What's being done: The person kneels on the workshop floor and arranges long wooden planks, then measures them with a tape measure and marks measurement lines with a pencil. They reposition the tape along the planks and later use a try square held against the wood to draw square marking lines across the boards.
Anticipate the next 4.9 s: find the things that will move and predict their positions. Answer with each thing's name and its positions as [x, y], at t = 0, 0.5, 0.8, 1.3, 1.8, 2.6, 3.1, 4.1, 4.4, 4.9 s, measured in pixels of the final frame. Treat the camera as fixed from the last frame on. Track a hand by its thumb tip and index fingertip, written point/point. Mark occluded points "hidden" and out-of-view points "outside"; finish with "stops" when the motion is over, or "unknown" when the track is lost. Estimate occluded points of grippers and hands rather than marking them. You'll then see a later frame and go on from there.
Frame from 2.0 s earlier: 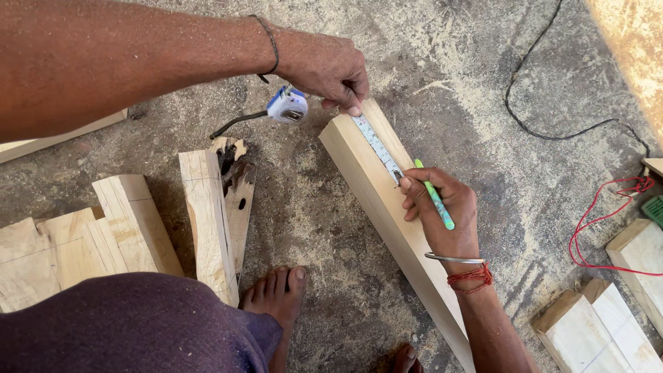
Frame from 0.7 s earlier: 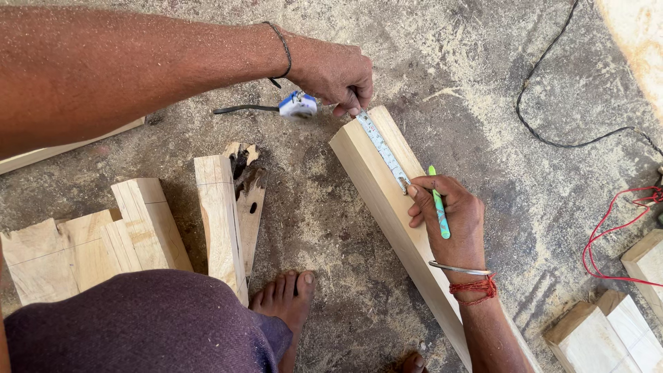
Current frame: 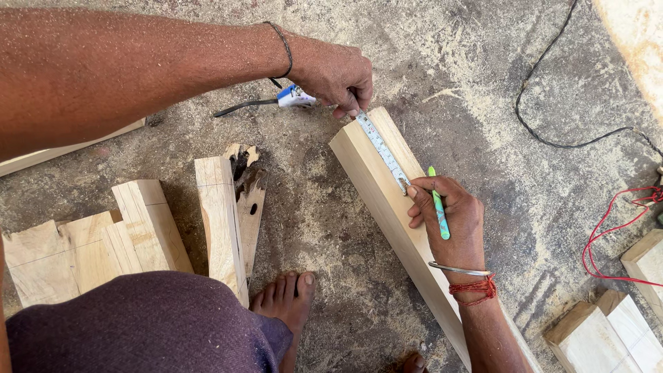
green and turquoise marking pen: [439, 204] [437, 202] [439, 203] [439, 203] [439, 204] [449, 201] [392, 159] [389, 154] stops
right hand: [409, 191]/[410, 187] [408, 190]/[408, 185] [410, 191]/[409, 185] [410, 191]/[410, 187] [410, 191]/[410, 187] [428, 181]/[422, 177] [381, 141]/[378, 127] [378, 143]/[377, 129] stops

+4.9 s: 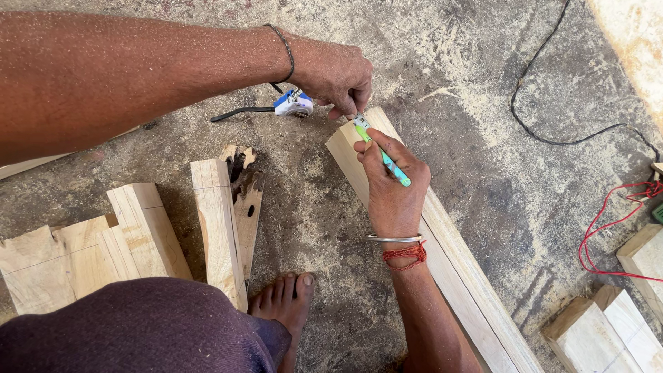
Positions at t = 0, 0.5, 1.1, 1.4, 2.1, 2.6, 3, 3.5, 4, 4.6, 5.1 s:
blue and white tape measure: [294, 104] [294, 103] [294, 103] [294, 102] [286, 94] [447, 286] [499, 330] [557, 367] outside outside [524, 364]
green and turquoise marking pen: [382, 155] [382, 154] [385, 154] [393, 154] [631, 275] [548, 265] [547, 294] [553, 315] [538, 331] [529, 329] [528, 324]
left hand: [300, 290]/[289, 271] [299, 294]/[287, 270] [300, 291]/[288, 269] [304, 291]/[291, 267] [295, 290]/[286, 262] [290, 271]/[276, 268] [287, 275]/[273, 266] [412, 146]/[405, 154] [357, 89]/[341, 101] [346, 103]/[338, 105] outside/[481, 72]
right hand: [368, 145]/[369, 131] [371, 146]/[370, 131] [371, 144]/[371, 131] [380, 141]/[375, 131] outside/[585, 256] [536, 237]/[473, 244] [513, 279]/[481, 297] [520, 296]/[506, 326] [506, 317]/[503, 343] [499, 318]/[496, 348] [497, 309]/[495, 333]

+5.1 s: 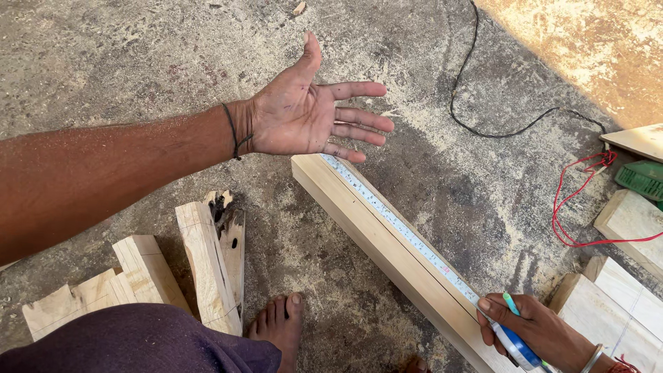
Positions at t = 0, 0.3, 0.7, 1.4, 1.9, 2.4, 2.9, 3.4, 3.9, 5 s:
blue and white tape measure: [517, 345] [517, 348] [516, 352] [506, 370] [503, 372] outside outside outside outside outside
green and turquoise marking pen: [512, 305] [513, 307] [510, 312] [496, 326] [488, 331] [487, 371] outside outside outside outside
left hand: [310, 36]/[383, 94] [334, 67]/[352, 111] [298, 144]/[299, 143] [297, 153]/[296, 153] [293, 155]/[294, 153] [271, 169]/[267, 162] [289, 371]/[274, 348] [270, 359]/[258, 332] outside outside
right hand: [479, 296]/[486, 321] [482, 297]/[487, 326] [481, 302]/[489, 334] [470, 319]/[476, 357] [462, 318]/[480, 362] [465, 362]/[455, 370] outside outside outside outside

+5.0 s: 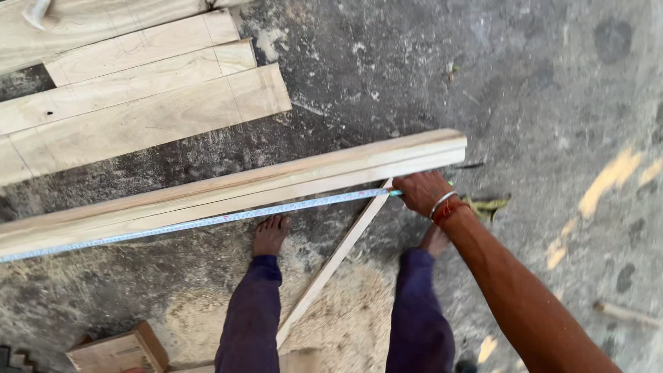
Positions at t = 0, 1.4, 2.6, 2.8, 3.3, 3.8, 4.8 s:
blue and white tape measure: [412, 194] [493, 155] [475, 143] [476, 143] [468, 140] stops
green and turquoise marking pen: [398, 193] [490, 142] [464, 128] [464, 126] [499, 97] [479, 126] [476, 127]
left hand: [293, 213]/[292, 203] [402, 182]/[404, 167] [427, 173]/[440, 154] [429, 179]/[442, 157] [433, 184]/[445, 157] [435, 181]/[441, 160] [431, 182]/[435, 163]
right hand: [400, 192]/[398, 188] [474, 149]/[481, 152] [451, 136]/[460, 140] [452, 135]/[463, 142] [498, 81]/[483, 98] [464, 131]/[458, 130] [462, 135]/[456, 131]

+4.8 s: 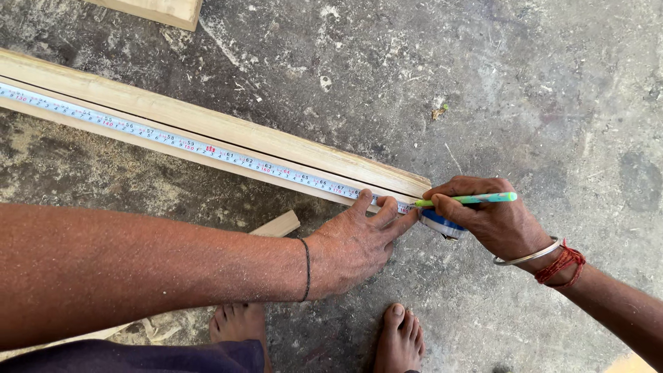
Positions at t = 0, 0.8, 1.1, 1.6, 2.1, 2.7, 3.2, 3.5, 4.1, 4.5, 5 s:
blue and white tape measure: [442, 223] [437, 219] [435, 219] [435, 219] [435, 219] [438, 213] [430, 210] [435, 210] [436, 213] [433, 210] [430, 207]
green and turquoise marking pen: [465, 200] [460, 198] [456, 197] [456, 196] [457, 195] [466, 184] [441, 215] [443, 213] [451, 198] [443, 195] [431, 196]
left hand: [353, 274]/[374, 241] [348, 261]/[366, 233] [352, 259]/[368, 231] [351, 258]/[368, 230] [352, 257]/[365, 232] [346, 262]/[367, 231] [351, 255]/[367, 229] [355, 264]/[373, 231] [349, 267]/[373, 232] [353, 268]/[377, 235] [352, 272]/[387, 235]
right hand: [436, 202]/[428, 198] [433, 197]/[425, 196] [431, 196]/[425, 195] [429, 196]/[421, 194] [431, 196]/[423, 193] [439, 179]/[426, 178] [419, 216]/[415, 196] [420, 214]/[414, 194] [429, 194]/[418, 191] [420, 192]/[409, 183] [407, 195]/[399, 183]

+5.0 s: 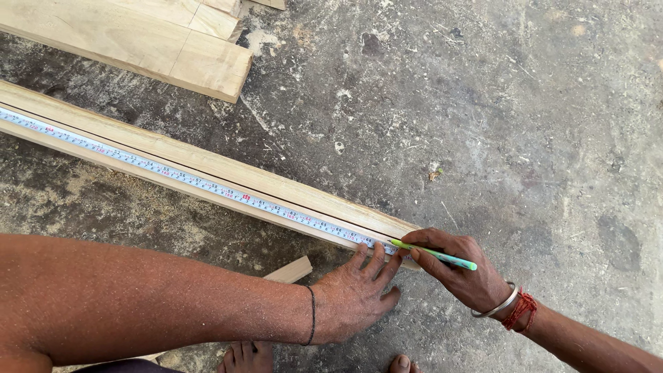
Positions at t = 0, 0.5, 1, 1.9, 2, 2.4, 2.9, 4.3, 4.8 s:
blue and white tape measure: [433, 265] [430, 265] [421, 260] [415, 260] [416, 260] [416, 263] [415, 263] [430, 263] [361, 210]
green and turquoise marking pen: [434, 255] [433, 255] [413, 247] [397, 235] [398, 233] [396, 235] [396, 234] [444, 265] [436, 214]
left hand: [361, 327]/[394, 291] [358, 327]/[388, 289] [362, 320]/[385, 290] [371, 318]/[387, 292] [371, 319]/[386, 293] [376, 319]/[388, 295] [374, 320]/[387, 295] [369, 306]/[384, 287] [392, 248]/[402, 232]
right hand: [413, 254]/[405, 243] [413, 254]/[404, 243] [393, 246]/[384, 235] [377, 234]/[369, 228] [379, 232]/[369, 228] [377, 236]/[367, 231] [376, 235]/[367, 231] [424, 276]/[425, 249] unknown

